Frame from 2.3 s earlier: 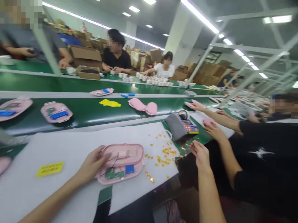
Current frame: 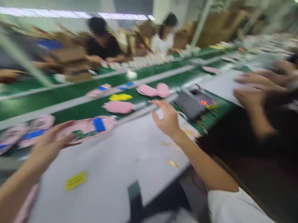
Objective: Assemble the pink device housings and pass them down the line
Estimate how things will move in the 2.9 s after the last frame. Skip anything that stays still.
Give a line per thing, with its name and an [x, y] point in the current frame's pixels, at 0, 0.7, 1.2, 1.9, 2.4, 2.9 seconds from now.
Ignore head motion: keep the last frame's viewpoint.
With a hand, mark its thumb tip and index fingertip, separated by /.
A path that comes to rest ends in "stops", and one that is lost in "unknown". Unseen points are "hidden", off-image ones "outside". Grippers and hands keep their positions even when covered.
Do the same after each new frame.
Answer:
pink housing base with circuit board and battery: [86, 130] hidden hidden [131, 167] [131, 161] [131, 161]
pink housing cover: hidden hidden [213, 189] [196, 160] [121, 147] [122, 145]

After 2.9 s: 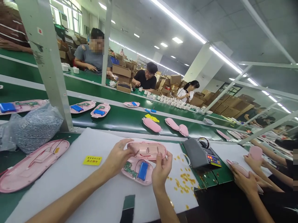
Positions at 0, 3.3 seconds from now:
left hand: [131, 151]/[134, 154] [142, 153]/[134, 152]
right hand: [160, 152]/[161, 150] [212, 168]/[212, 171]

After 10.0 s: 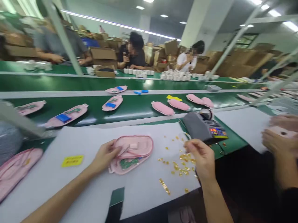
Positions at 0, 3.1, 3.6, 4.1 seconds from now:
pink housing cover: [133, 146] hidden hidden [164, 114]
pink housing base with circuit board and battery: [113, 103] hidden hidden [133, 160]
pink housing cover: [195, 207] [195, 207] [202, 210] [208, 196]
right hand: [185, 141]/[184, 144] [199, 222]/outside [208, 207]/[206, 207] [209, 209]/[216, 184]

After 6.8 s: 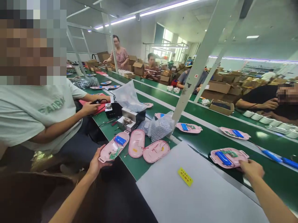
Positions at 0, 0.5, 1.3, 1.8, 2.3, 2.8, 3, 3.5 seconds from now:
pink housing base with circuit board and battery: [115, 147] [118, 148] [143, 164] hidden hidden hidden hidden hidden
pink housing base with circuit board and battery: [228, 157] outside outside outside outside stops
left hand: [102, 148]/[108, 145] [110, 165]/[114, 156] outside [247, 221]/[233, 214] outside outside/[245, 214] outside/[242, 213] outside/[237, 207]
right hand: [239, 154]/[241, 160] [246, 191]/[240, 183] outside outside outside outside/[250, 220] outside/[240, 213] outside/[234, 213]

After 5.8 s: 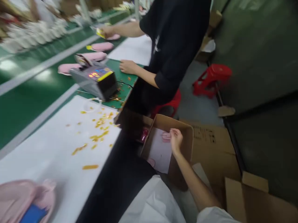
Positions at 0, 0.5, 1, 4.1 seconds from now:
right hand: [174, 131]/[172, 134] [120, 82]/[120, 90] [109, 92]/[111, 94] unknown

